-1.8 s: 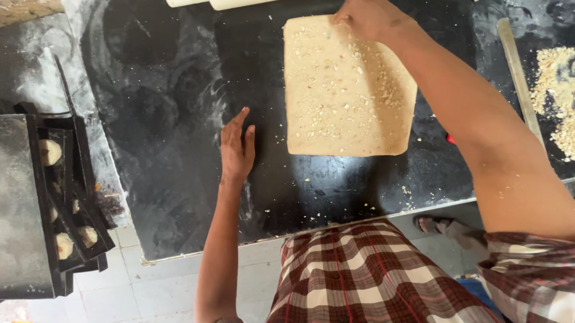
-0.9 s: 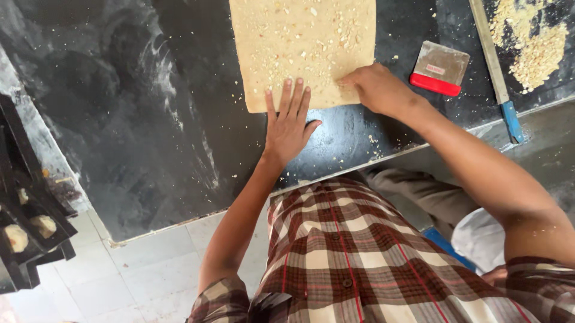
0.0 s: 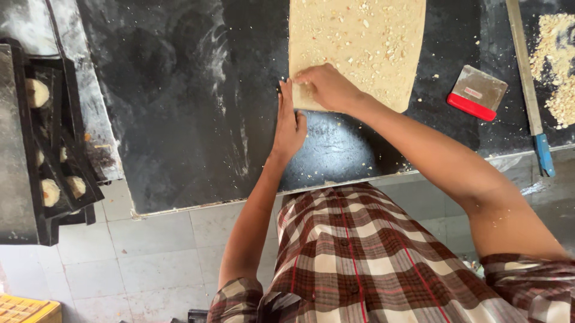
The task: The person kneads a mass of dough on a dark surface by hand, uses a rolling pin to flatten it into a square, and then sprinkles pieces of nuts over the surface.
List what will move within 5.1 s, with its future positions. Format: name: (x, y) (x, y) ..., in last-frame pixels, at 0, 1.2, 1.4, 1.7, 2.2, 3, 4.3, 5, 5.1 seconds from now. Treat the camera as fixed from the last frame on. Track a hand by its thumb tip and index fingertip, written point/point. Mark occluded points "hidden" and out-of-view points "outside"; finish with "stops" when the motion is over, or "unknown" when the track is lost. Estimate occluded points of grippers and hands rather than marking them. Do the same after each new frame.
handful of chopped nuts: hidden (559, 57) (559, 57) (549, 63) (425, 67) (354, 78) outside outside outside
left hand: (299, 112)/(286, 83) (333, 84)/(326, 59) (337, 82)/(323, 52) (343, 96)/(338, 69) (357, 113)/(358, 86) (335, 113)/(335, 87) (359, 3)/outside (360, 30)/(368, 4) (365, 40)/(373, 12)
right hand: (311, 86)/(295, 80) (519, 67)/(550, 42) (518, 71)/(526, 34) (540, 74)/(532, 62) (418, 66)/(413, 57) (355, 85)/(350, 81) outside outside outside

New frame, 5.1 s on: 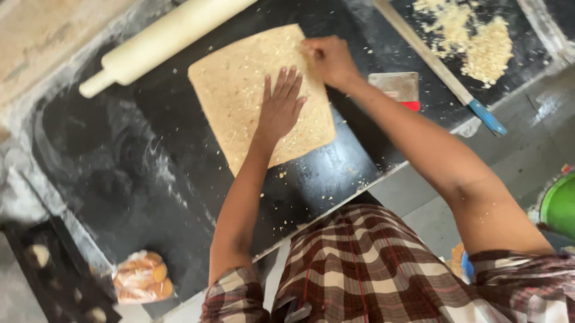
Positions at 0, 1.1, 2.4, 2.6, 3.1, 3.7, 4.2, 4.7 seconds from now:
handful of chopped nuts: (307, 49) (456, 29) (256, 122) (241, 88) (225, 85) (204, 57) (261, 36) (252, 37)
left hand: (305, 101)/(300, 78) (271, 153)/(244, 142) (235, 154)/(229, 133) (228, 146)/(222, 125) (162, 101)/(181, 80) (162, 76)/(186, 60) (226, 105)/(216, 85) (225, 129)/(212, 109)
right hand: (309, 51)/(302, 43) (452, 33)/(448, 33) (259, 119)/(255, 121) (249, 86)/(244, 88) (229, 83)/(227, 83) (212, 58)/(207, 56) (265, 38)/(261, 39) (259, 39)/(256, 40)

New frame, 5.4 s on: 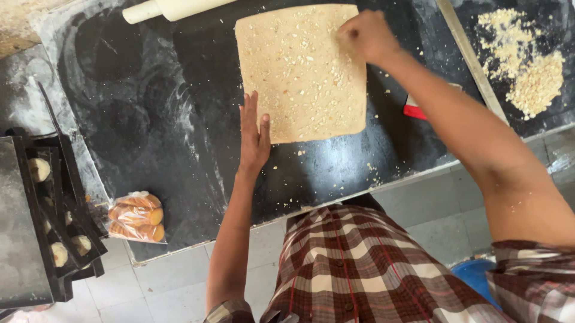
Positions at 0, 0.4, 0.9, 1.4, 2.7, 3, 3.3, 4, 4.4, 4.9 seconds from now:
handful of chopped nuts: (347, 35) (367, 53) (385, 87) (517, 60) (383, 100) (356, 126) (323, 136) (262, 138) (260, 131) (268, 120)
left hand: (265, 115)/(254, 93) (278, 110)/(269, 88) (300, 113)/(296, 91) (317, 117)/(304, 93) (310, 147)/(303, 122) (268, 156)/(260, 137) (248, 156)/(240, 139) (227, 152)/(237, 128) (221, 152)/(239, 125) (223, 138)/(240, 114)
right hand: (349, 33)/(341, 30) (375, 54)/(362, 52) (382, 92)/(378, 85) (513, 58)/(529, 50) (381, 100)/(377, 96) (356, 126)/(353, 120) (325, 136)/(319, 131) (265, 138)/(255, 135) (267, 130)/(254, 126) (272, 120)/(261, 116)

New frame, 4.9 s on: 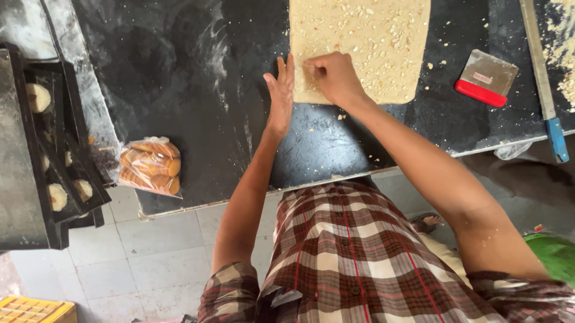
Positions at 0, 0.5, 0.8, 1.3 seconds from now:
handful of chopped nuts: (314, 68) (356, 60) hidden hidden
left hand: (266, 77)/(282, 56) (309, 84)/(299, 54) (315, 89)/(300, 57) (333, 61)/(336, 43)
right hand: (317, 69)/(306, 62) (360, 60)/(352, 56) (373, 32)/(356, 17) (552, 26)/outside

